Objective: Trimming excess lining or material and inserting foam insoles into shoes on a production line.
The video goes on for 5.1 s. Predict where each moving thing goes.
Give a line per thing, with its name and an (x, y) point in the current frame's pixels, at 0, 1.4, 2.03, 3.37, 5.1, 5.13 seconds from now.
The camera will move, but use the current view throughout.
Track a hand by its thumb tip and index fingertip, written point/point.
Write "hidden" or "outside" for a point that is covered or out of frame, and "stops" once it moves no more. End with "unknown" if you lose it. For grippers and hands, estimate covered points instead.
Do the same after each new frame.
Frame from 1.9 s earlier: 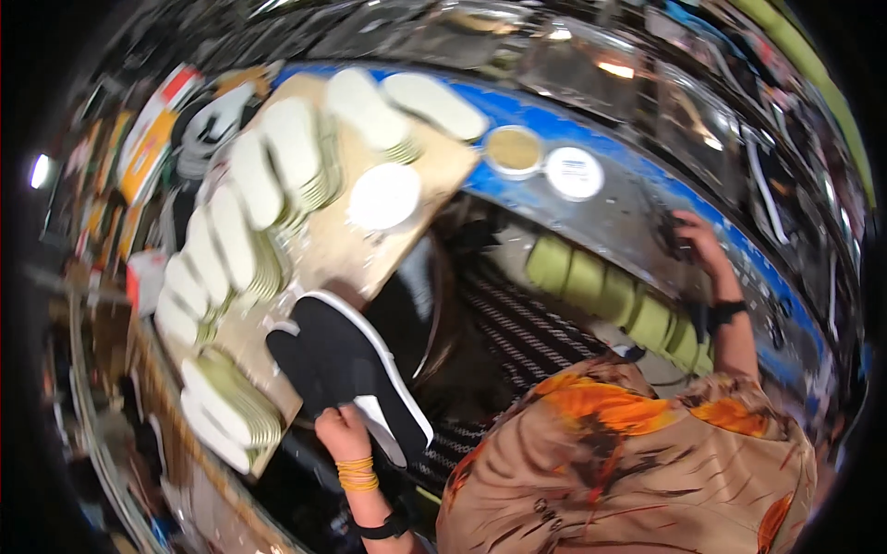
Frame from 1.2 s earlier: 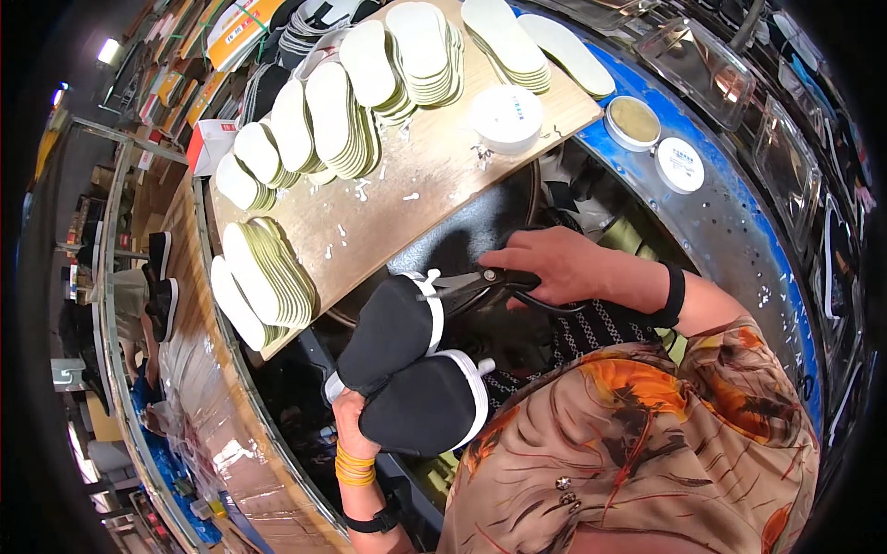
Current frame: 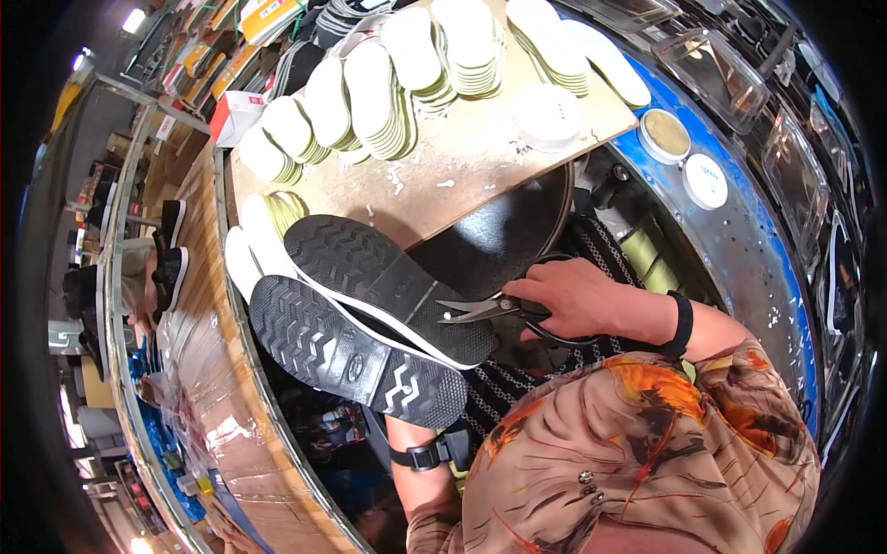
pair of black slip-on shoes: (369, 319) (284, 497) hidden hidden hidden hidden
black-handled scissors: (502, 306) (512, 278) (569, 247) hidden (485, 254) (485, 257)
pair of black slip-on shoes: hidden hidden hidden (841, 201) (394, 352) (396, 349)
left hand: (373, 350)/(390, 325) (294, 512)/(295, 520) (290, 423)/(282, 415) (536, 253)/(531, 245) (404, 393)/(416, 390) (405, 387)/(417, 384)
right hand: (529, 338)/(513, 291) (519, 302)/(506, 273) (570, 292)/(561, 252) unknown

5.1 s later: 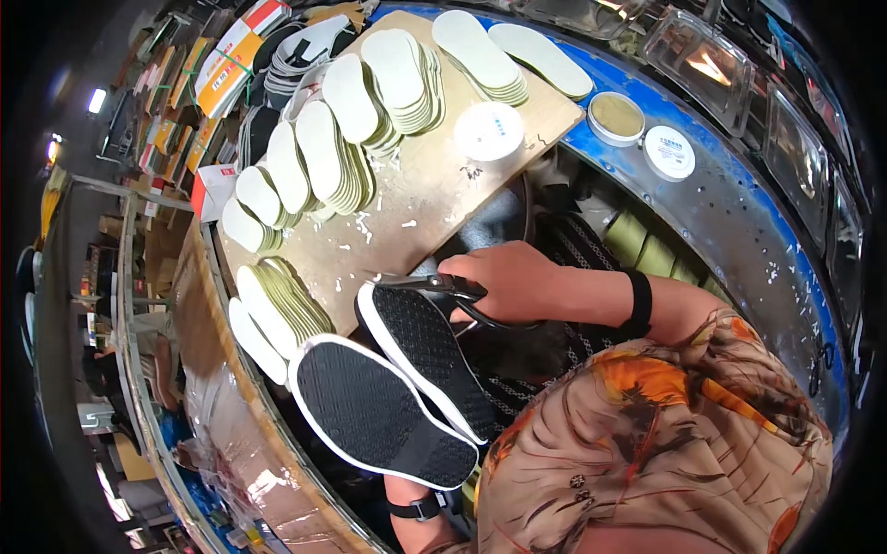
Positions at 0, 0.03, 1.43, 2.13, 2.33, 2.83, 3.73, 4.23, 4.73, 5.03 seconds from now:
black-handled scissors: (450, 288) (452, 290) (751, 243) hidden hidden hidden hidden hidden hidden hidden
pair of black slip-on shoes: (395, 388) (396, 385) (395, 339) (409, 287) (405, 279) stops
white and green foam insole: (255, 342) (255, 342) (255, 342) (255, 342) (255, 342) (251, 335) (395, 390) (405, 345) (405, 340) (403, 336)
white and green foam insole: (265, 310) (265, 310) (265, 310) (265, 310) (265, 310) (267, 308) (468, 301) (454, 311) (447, 296) (445, 294)
left hand: (407, 425)/(418, 421) (407, 419)/(418, 415) (412, 402)/(422, 394) (359, 357)/(353, 342) (292, 365)/(272, 352) (288, 361)/(278, 347) (405, 437)/(402, 435) (421, 395)/(424, 366) (417, 376)/(421, 358) (419, 364)/(415, 354)
right hand: (459, 320)/(453, 278) (459, 319)/(455, 279) (750, 240)/(756, 220) (439, 273)/(420, 246) (335, 273)/(324, 259) (310, 350)/(302, 345) (549, 288)/(524, 276) (515, 367)/(492, 361) (510, 333)/(490, 331) (511, 333)/(486, 331)

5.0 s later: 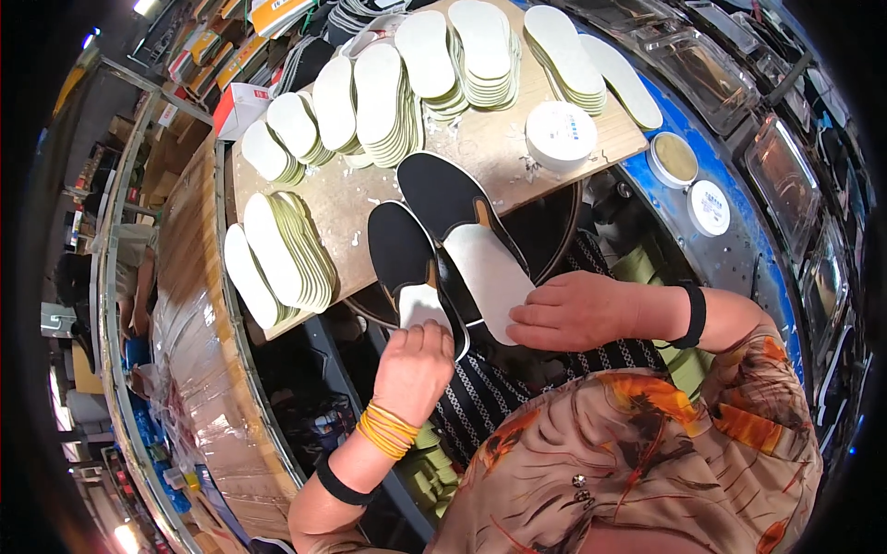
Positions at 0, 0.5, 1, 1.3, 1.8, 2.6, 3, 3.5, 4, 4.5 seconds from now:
pair of black slip-on shoes: (432, 242) (432, 242) (432, 242) (432, 242) (432, 242) (432, 242) (432, 242) (435, 267) (439, 269) (442, 262)
white and green foam insole: (421, 310) (424, 305) (431, 294) (418, 288) (428, 310) (428, 310) (428, 310) (425, 307) hidden hidden
white and green foam insole: (489, 277) (492, 279) (495, 280) (496, 277) (489, 280) (487, 309) (476, 276) (477, 291) hidden hidden
left hand: (429, 344)/(428, 332) (431, 339)/(427, 331) (441, 335)/(436, 336) (438, 336)/(434, 328) (507, 320)/(499, 305) (496, 364)/(502, 350) (496, 352)/(502, 336) (440, 325)/(430, 314) (448, 338)/(435, 298) (469, 320)/(447, 299)
right hand: (543, 334)/(521, 327) (535, 337)/(521, 329) (534, 338)/(525, 328) (531, 334)/(524, 325) (529, 333)/(515, 321) (527, 354)/(515, 340) (496, 315)/(494, 306) (516, 341)/(501, 326) (521, 334)/(485, 300) (515, 313)/(484, 288)

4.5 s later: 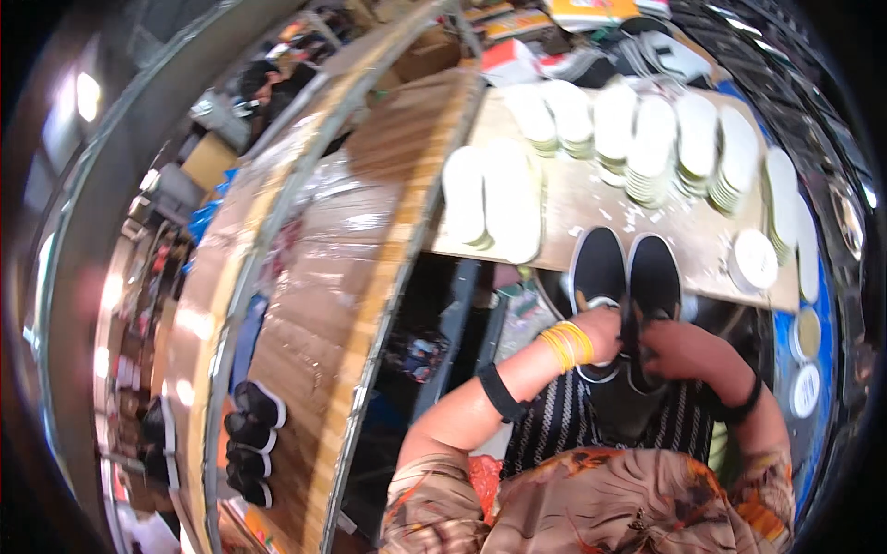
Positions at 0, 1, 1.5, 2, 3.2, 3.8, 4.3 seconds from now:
pair of black slip-on shoes: (626, 294) (199, 315) (162, 363) hidden hidden hidden hidden
pair of black slip-on shoes: hidden hidden hidden hidden hidden (665, 281) (631, 297)
left hand: (618, 350)/(610, 324) (148, 340)/(157, 338) (159, 322)/(154, 318) (562, 425)/(571, 404) (636, 342)/(627, 343) (634, 302)/(620, 276) (614, 326)/(601, 313)
right hand: (657, 365)/(647, 332) (633, 364)/(624, 333) (625, 363)/(619, 338) (672, 395)/(670, 383) unknown

